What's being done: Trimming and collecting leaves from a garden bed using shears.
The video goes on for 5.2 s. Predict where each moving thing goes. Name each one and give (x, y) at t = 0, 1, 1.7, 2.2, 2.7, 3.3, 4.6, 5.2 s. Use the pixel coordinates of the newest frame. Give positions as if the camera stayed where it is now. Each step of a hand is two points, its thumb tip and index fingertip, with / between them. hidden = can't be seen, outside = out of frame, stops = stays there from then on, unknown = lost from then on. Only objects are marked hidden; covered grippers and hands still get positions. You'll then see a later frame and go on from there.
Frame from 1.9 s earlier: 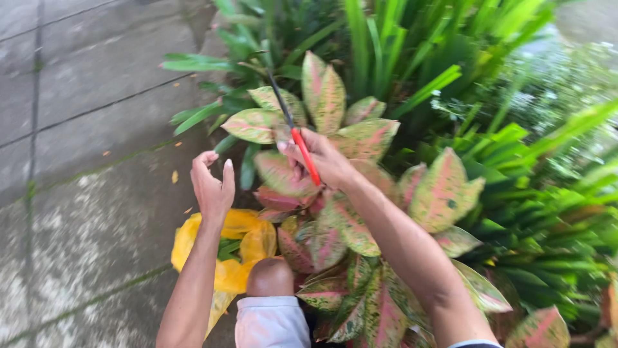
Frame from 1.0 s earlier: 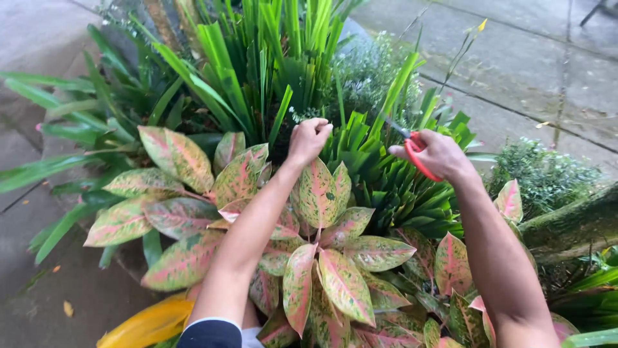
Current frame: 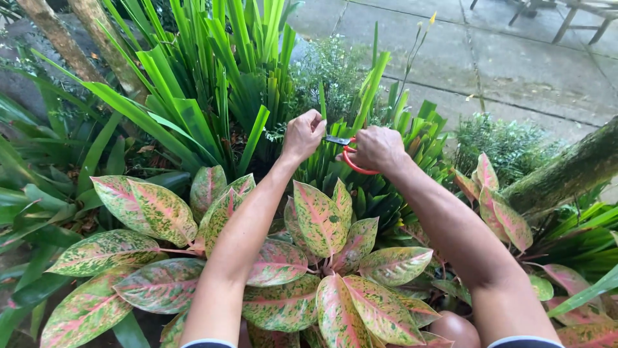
red-handled shears: (348, 144) (391, 117) (366, 127) (367, 127) (365, 128) (409, 121) (425, 79) (378, 119)
bunch of long green leaves with a yellow bud: (323, 102) (349, 78) (360, 79) (333, 73) (366, 79) (334, 54) (340, 71) (334, 79)
left hand: (325, 118)/(321, 121) (349, 99)/(340, 90) (357, 102)/(351, 100) (337, 96)/(331, 98) (358, 106)/(347, 108) (337, 81)/(335, 84) (349, 98)/(345, 107) (350, 107)/(341, 116)
right hand: (338, 157)/(372, 153) (382, 131)/(415, 127) (356, 144)/(383, 133) (356, 141)/(382, 131) (355, 141)/(380, 132) (396, 127)/(403, 133) (412, 94)/(430, 87) (368, 143)/(398, 128)

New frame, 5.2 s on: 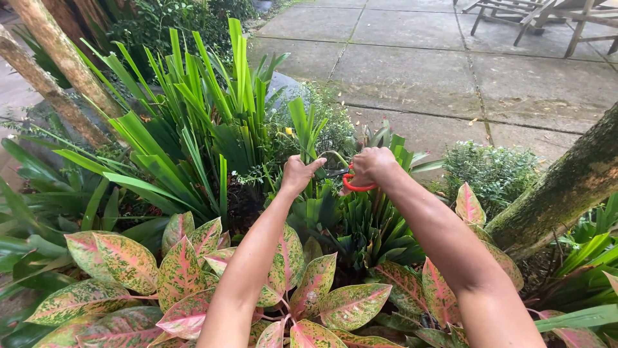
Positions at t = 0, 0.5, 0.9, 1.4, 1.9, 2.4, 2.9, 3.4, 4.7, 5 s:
red-handled shears: (351, 172) (346, 176) (443, 153) (441, 187) (416, 169) (416, 173) (420, 171) (417, 152) (365, 168) (320, 196)
bunch of long green leaves with a yellow bud: (306, 135) (293, 130) (284, 135) (319, 163) (317, 169) (318, 170) (317, 170) (313, 169) (258, 175) (192, 184)
left hand: (325, 160)/(318, 168) (319, 149)/(314, 159) (298, 154)/(297, 169) (331, 184)/(331, 200) (328, 191)/(327, 206) (327, 193)/(325, 206) (326, 193)/(324, 206) (322, 192)/(320, 205) (278, 198)/(284, 200) (225, 201)/(225, 202)
right hand: (341, 196)/(373, 179) (344, 179)/(356, 183) (426, 156)/(435, 171) (422, 196)/(450, 207) (405, 175)/(421, 184) (403, 182)/(420, 187) (403, 182)/(427, 190) (402, 159)/(421, 168) (356, 180)/(364, 185) (311, 212)/(327, 212)

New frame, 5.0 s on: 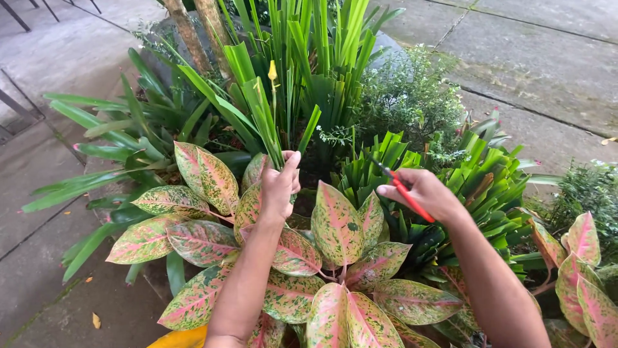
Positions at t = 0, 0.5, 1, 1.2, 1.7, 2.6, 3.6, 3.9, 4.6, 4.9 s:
red-handled shears: (394, 178) (397, 197) (509, 209) (545, 184) (413, 153) (412, 67) (304, 64) (65, 136) outside outside
bunch of long green leaves with a yellow bud: (269, 130) (319, 138) (331, 130) (289, 126) (298, 137) outside outside outside outside outside
left hand: (296, 156)/(295, 157) (333, 167)/(334, 181) (347, 158)/(340, 175) (314, 151)/(316, 161) (310, 160)/(309, 177) (11, 7)/(47, 36) outside outside outside outside
right hand: (380, 191)/(396, 197) (382, 207)/(393, 206) (485, 191)/(486, 199) (520, 181)/(519, 198) (397, 159)/(400, 165) (375, 86)/(377, 91) (263, 75)/(271, 91) (20, 143)/(49, 161) outside outside

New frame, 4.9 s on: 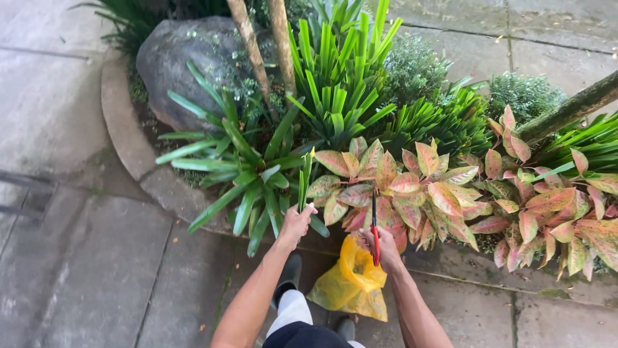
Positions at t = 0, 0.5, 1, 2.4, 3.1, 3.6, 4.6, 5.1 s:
red-handled shears: (375, 227) (345, 193) (357, 169) (343, 136) (346, 134) (361, 143) (353, 142) (354, 140)
bunch of long green leaves with a yellow bud: (304, 186) (294, 142) (302, 130) (333, 114) (327, 98) (343, 110) (350, 108) (347, 105)
left hand: (311, 203)/(313, 212) (297, 159)/(298, 170) (307, 145)/(308, 155) (329, 120)/(330, 114) (329, 111)/(327, 108) (334, 120)/(335, 121) (343, 120)/(343, 115) (342, 119)/(341, 114)
right hand: (363, 228)/(362, 231) (334, 191)/(332, 194) (348, 165)/(346, 170) (335, 143)/(346, 135) (339, 137)/(350, 137) (353, 148)/(365, 145) (344, 145)/(356, 145) (347, 141)/(356, 143)

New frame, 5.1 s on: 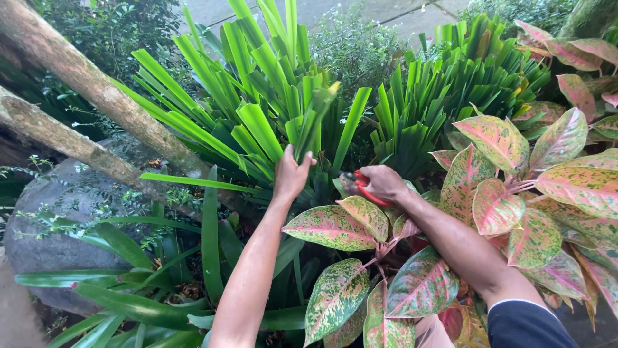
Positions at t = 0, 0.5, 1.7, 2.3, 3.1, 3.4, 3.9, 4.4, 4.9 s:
red-handled shears: (358, 180) (375, 175) (357, 167) (339, 164) (327, 164) (336, 161) (324, 164) (334, 162) (327, 158)
bunch of long green leaves with a yellow bud: (309, 128) (325, 120) (287, 107) (291, 104) (299, 109) (281, 106) (298, 106) (264, 108) (258, 102)
left hand: (315, 155)/(308, 151) (332, 150)/(320, 145) (293, 135)/(283, 131) (314, 137)/(280, 122) (308, 138)/(298, 135) (296, 134)/(285, 134) (306, 137)/(294, 129) (282, 132)/(274, 135) (278, 124)/(272, 125)
right hand: (348, 189)/(365, 182) (360, 180)/(379, 175) (344, 181)/(364, 171) (327, 185)/(344, 164) (317, 181)/(340, 167) (327, 181)/(347, 166) (314, 182)/(337, 168) (325, 179)/(347, 168) (317, 173)/(337, 167)

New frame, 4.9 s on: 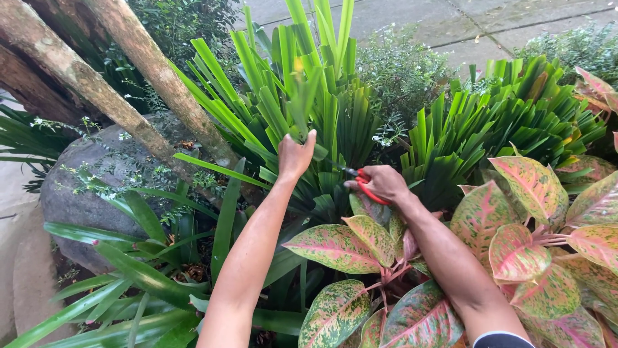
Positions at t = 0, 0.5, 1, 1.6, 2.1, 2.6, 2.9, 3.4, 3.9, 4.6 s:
red-handled shears: (358, 175) (353, 158) (345, 169) (356, 156) (343, 163) (344, 167) (342, 165) (332, 169) (347, 163) (313, 182)
bunch of long green leaves with a yellow bud: (301, 108) (317, 111) (328, 117) (270, 121) (298, 134) (300, 117) (298, 121) (301, 120) (273, 148) (291, 148)
left hand: (317, 133)/(310, 133) (327, 143)/(305, 126) (333, 143)/(327, 139) (283, 143)/(281, 149) (306, 164)/(291, 165) (307, 142)/(297, 136) (303, 147)/(292, 142) (307, 146)/(295, 140) (274, 178)/(274, 180) (297, 175)/(291, 167)
right hand: (347, 188)/(367, 185) (343, 177)/(364, 163) (336, 180)/(355, 173) (343, 170)/(363, 162) (336, 191)/(355, 164) (336, 194)/(357, 164) (334, 194)/(358, 160) (322, 186)/(347, 176) (337, 180)/(362, 170) (308, 211)/(325, 172)

